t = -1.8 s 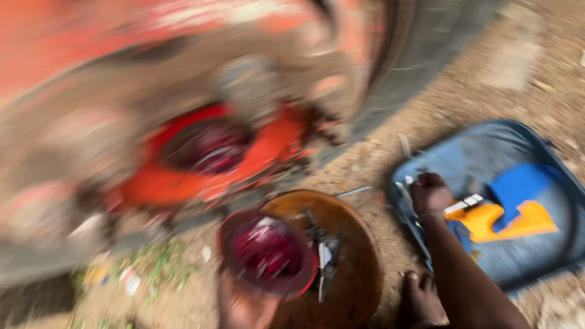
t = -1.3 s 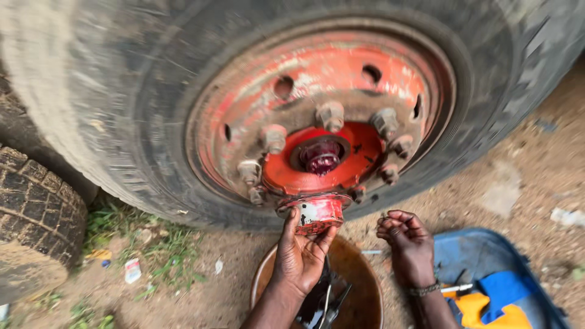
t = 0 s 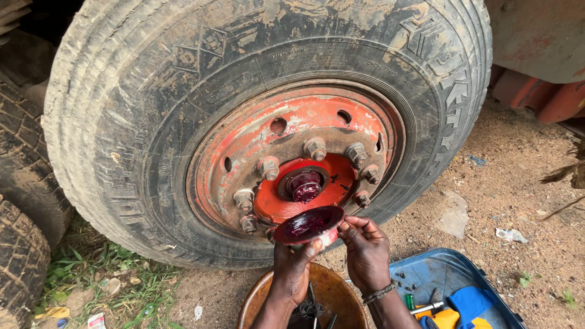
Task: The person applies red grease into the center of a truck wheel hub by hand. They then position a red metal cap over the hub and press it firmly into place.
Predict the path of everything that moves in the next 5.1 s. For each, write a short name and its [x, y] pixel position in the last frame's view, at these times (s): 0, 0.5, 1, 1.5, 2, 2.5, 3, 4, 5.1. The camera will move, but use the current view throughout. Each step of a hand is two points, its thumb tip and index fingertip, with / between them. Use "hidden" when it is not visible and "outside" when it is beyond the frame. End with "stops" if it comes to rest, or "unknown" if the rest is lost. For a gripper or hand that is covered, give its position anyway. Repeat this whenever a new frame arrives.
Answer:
red metal hub cap: [309, 228] [316, 229] [317, 222] [304, 193] [299, 192] stops
small dark bolt: [341, 222] [340, 213] [339, 205] [318, 175] hidden hidden hidden hidden hidden
left hand: [318, 244]/[308, 219] [341, 257]/[302, 211] [310, 227]/[316, 224] [292, 195]/[314, 195] [287, 194]/[312, 194] [286, 193]/[310, 189] [284, 192]/[310, 188] stops
right hand: [348, 226]/[348, 219] [357, 232]/[354, 225] [342, 214]/[344, 211] [319, 179]/[323, 177] [309, 177]/[312, 174] [307, 176]/[312, 177] stops

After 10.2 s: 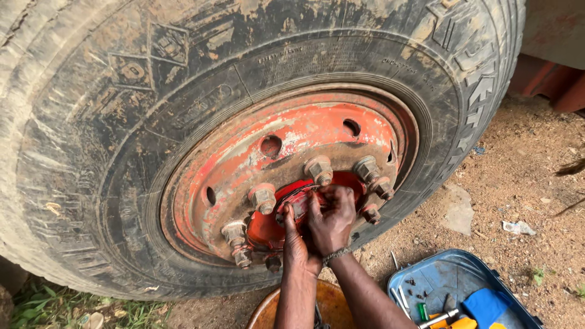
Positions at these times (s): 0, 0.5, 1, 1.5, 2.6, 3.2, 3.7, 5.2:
left hand: [285, 206]/[316, 198] [284, 206]/[315, 200] [283, 205]/[312, 198] [282, 205]/[314, 197] [284, 204]/[314, 197] [284, 204]/[315, 199] [284, 204]/[315, 201] [275, 199]/[303, 194]
right hand: [314, 191]/[322, 193] [313, 189]/[319, 193] [314, 189]/[320, 197] [313, 191]/[322, 195] [311, 189]/[320, 197] [312, 186]/[319, 192] [312, 188]/[320, 197] [333, 226]/[339, 218]

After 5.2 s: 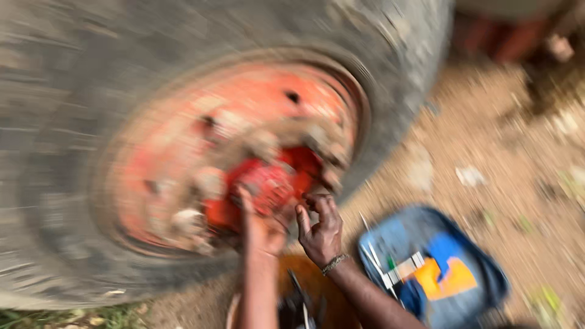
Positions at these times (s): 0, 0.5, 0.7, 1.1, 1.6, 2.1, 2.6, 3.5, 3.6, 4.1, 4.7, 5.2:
left hand: [239, 190]/[270, 181] [239, 210]/[258, 220] [220, 247]/[243, 247] [222, 286]/[249, 274] [243, 248]/[257, 243] [240, 217]/[260, 213] [225, 207]/[246, 196] [236, 208]/[254, 199] [246, 208]/[257, 198] [265, 205]/[246, 191] [269, 204]/[253, 194] [275, 209]/[249, 209]
right hand: [302, 209]/[308, 199] [409, 270]/[411, 271] [405, 263]/[403, 261] [398, 247]/[398, 250] [379, 234]/[377, 233] [286, 219]/[286, 216] [279, 212]/[280, 211] [286, 209]/[290, 203] [287, 212]/[291, 207] [288, 205]/[292, 205] [287, 208]/[292, 211] [291, 207]/[285, 209]

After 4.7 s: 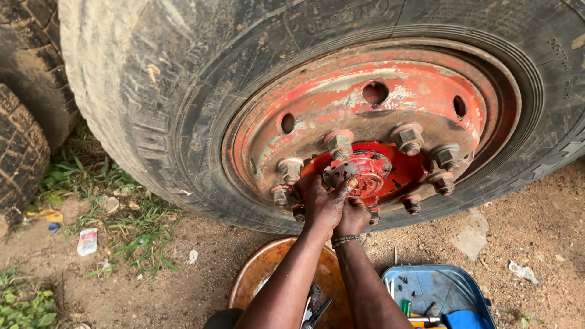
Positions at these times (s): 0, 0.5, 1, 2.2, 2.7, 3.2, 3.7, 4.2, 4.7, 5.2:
left hand: [352, 179]/[336, 164] [350, 186]/[327, 174] [350, 192]/[325, 171] [313, 241]/[282, 200] [313, 239]/[285, 201] [315, 241]/[287, 201] stops
right hand: [341, 192]/[343, 197] [346, 194]/[339, 192] [345, 192]/[340, 190] [349, 199]/[349, 197] [342, 198]/[341, 196] [339, 199]/[342, 197] [343, 204]/[343, 202] [340, 199]/[342, 196] [340, 201]/[336, 200] [330, 193]/[327, 189]

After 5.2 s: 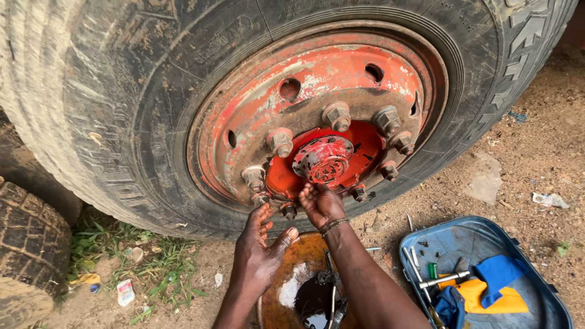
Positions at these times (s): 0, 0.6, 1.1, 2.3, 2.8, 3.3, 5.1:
left hand: [294, 231]/[266, 203] [294, 233]/[265, 204] [294, 234]/[265, 204] [293, 236]/[264, 209] [297, 238]/[267, 210] [294, 240]/[266, 211] [315, 169]/[302, 96]
right hand: [315, 183]/[310, 180] [323, 185]/[326, 183] [319, 187]/[322, 184] [318, 189]/[316, 189] [318, 190]/[318, 188] [316, 190]/[319, 191] [380, 222]/[373, 216]

